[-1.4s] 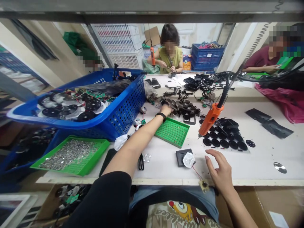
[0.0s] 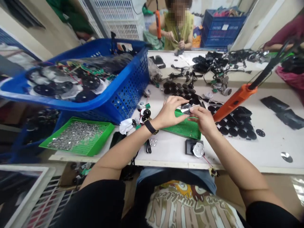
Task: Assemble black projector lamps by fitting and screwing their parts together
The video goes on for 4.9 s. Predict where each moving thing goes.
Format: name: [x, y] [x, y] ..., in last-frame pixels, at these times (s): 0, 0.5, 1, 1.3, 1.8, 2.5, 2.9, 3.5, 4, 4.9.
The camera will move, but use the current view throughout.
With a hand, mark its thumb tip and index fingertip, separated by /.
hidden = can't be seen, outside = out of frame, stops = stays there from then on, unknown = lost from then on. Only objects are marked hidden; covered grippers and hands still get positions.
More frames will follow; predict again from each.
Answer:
orange electric screwdriver: [234, 103] [234, 103] [232, 96] [221, 98] [216, 103] [214, 108] [220, 112] [239, 129] [241, 133] [245, 148]
black perforated disc: [187, 109] [200, 149] [202, 149] [201, 150] [201, 149] [201, 149] [201, 150] [198, 148] [199, 152] [202, 148]
left hand: [185, 113]/[187, 102] [202, 155]/[205, 142] [205, 157]/[205, 144] [204, 157]/[204, 144] [204, 156]/[203, 144] [204, 156]/[203, 144] [204, 157]/[204, 144] [198, 154]/[202, 143] [202, 160]/[201, 145] [204, 154]/[205, 142]
right hand: [189, 107]/[191, 112] [218, 139]/[217, 137] [216, 104]/[222, 92] [230, 99]/[212, 96] [224, 105]/[211, 100] [201, 114]/[201, 110] [202, 112]/[206, 112] [240, 122]/[236, 124] [237, 126]/[236, 126] [238, 143]/[239, 140]

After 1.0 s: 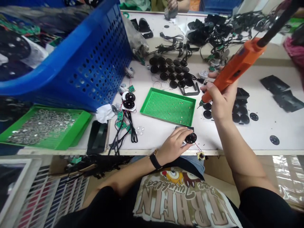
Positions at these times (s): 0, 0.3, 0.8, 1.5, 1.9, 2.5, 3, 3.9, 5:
orange electric screwdriver: [232, 71] [217, 73] [210, 81] [206, 89] [214, 95] [237, 119] [239, 125] [240, 145] [232, 143]
left hand: [193, 145]/[195, 133] [193, 146]/[193, 133] [192, 145]/[193, 132] [192, 145]/[193, 132] [193, 145]/[193, 132] [187, 142]/[191, 131] [190, 149]/[190, 134] [193, 142]/[195, 130] [193, 141]/[194, 130]
right hand: [210, 84]/[220, 67] [229, 77]/[206, 74] [220, 86]/[204, 80] [190, 98]/[191, 93] [192, 95]/[197, 95] [239, 109]/[233, 111] [234, 115]/[232, 114] [231, 135]/[233, 132] [216, 135]/[224, 128]

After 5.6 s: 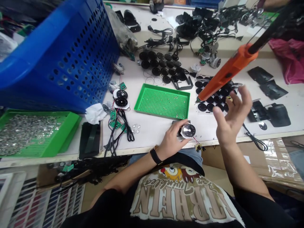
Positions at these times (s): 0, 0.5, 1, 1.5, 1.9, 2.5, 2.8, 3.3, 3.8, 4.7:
orange electric screwdriver: [227, 73] [227, 73] [227, 73] [227, 73] [227, 73] [227, 73] [227, 73] [227, 73] [227, 73] [228, 80]
black perforated disc: [189, 130] [179, 151] [98, 74] [111, 91] [117, 94] [130, 99] [125, 99] [121, 101] stops
white lamp module with circuit board and cord: [187, 132] [183, 145] [105, 77] [114, 94] [120, 97] [130, 103] [126, 102] [121, 104] stops
white lamp module with circuit board and cord: [236, 86] [236, 86] hidden hidden hidden [242, 85] [269, 88] [184, 130] stops
left hand: [191, 139]/[188, 121] [198, 151]/[186, 144] [126, 85]/[90, 69] [131, 100]/[109, 89] [133, 99]/[115, 91] [138, 102]/[130, 91] [140, 110]/[130, 91] [187, 138]/[186, 122] [184, 133]/[186, 120] [179, 135]/[176, 118]
right hand: [212, 111]/[236, 91] [199, 163]/[195, 156] [153, 165]/[147, 141] [143, 158]/[142, 131] [255, 119]/[265, 113] [237, 83]/[240, 80] [260, 94]/[264, 83] [192, 132]/[185, 125] [194, 131]/[187, 125] [213, 89]/[214, 67]

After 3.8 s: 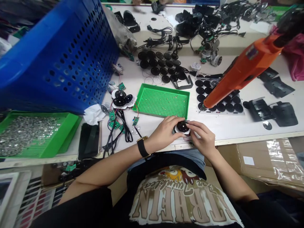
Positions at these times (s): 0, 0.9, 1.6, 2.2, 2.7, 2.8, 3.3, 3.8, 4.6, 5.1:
orange electric screwdriver: [240, 72] [229, 77] [249, 91] [241, 117] [224, 118] [227, 121] [227, 121] [233, 117] [226, 112] [233, 118]
left hand: [184, 134]/[185, 120] [178, 136]/[175, 118] unknown
right hand: [193, 131]/[186, 126] [212, 87]/[213, 63] [265, 103]/[217, 87] outside/[233, 97] [201, 143]/[206, 98] [244, 143]/[214, 102] [266, 148]/[205, 101] [195, 112]/[206, 107] [232, 139]/[200, 104] [189, 116]/[199, 104]

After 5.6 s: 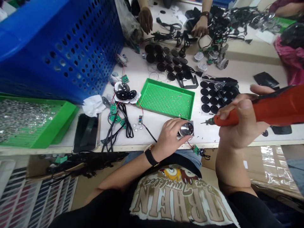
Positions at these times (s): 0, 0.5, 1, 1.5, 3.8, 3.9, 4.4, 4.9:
orange electric screwdriver: [260, 110] [253, 102] [265, 110] [254, 106] [251, 90] [251, 90] [262, 77] [269, 113]
black perforated disc: [187, 129] [166, 111] [160, 101] stops
left hand: [192, 136]/[189, 122] [172, 117]/[167, 104] [168, 108]/[167, 96] [189, 140]/[192, 125] [187, 140]/[189, 124] [187, 139]/[189, 123] stops
right hand: [241, 99]/[257, 91] [226, 97]/[237, 90] [226, 110]/[236, 97] [226, 103]/[239, 93] unknown

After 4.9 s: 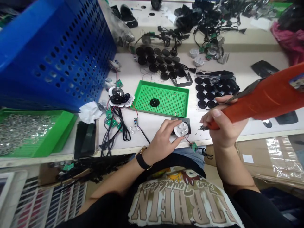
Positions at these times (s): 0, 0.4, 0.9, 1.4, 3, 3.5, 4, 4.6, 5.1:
orange electric screwdriver: [257, 101] [250, 103] [237, 106] [230, 106] [214, 109] [224, 107] [216, 109] [204, 112] [199, 113]
white lamp module with circuit board and cord: [181, 129] [183, 127] [182, 125] [180, 124] [176, 121] [177, 122] [176, 120] [172, 124] [167, 124]
left hand: [183, 136]/[182, 121] [184, 131]/[184, 120] [183, 127]/[188, 118] [176, 125]/[188, 123] [182, 127]/[184, 119] [183, 127]/[183, 118] [182, 128]/[183, 118] [183, 129]/[181, 120] [176, 131]/[176, 130]
right hand: [212, 109]/[218, 101] [210, 110]/[216, 101] [203, 107]/[208, 100] [201, 106]/[207, 100] [190, 109]/[195, 109] [194, 107]/[198, 110] unknown

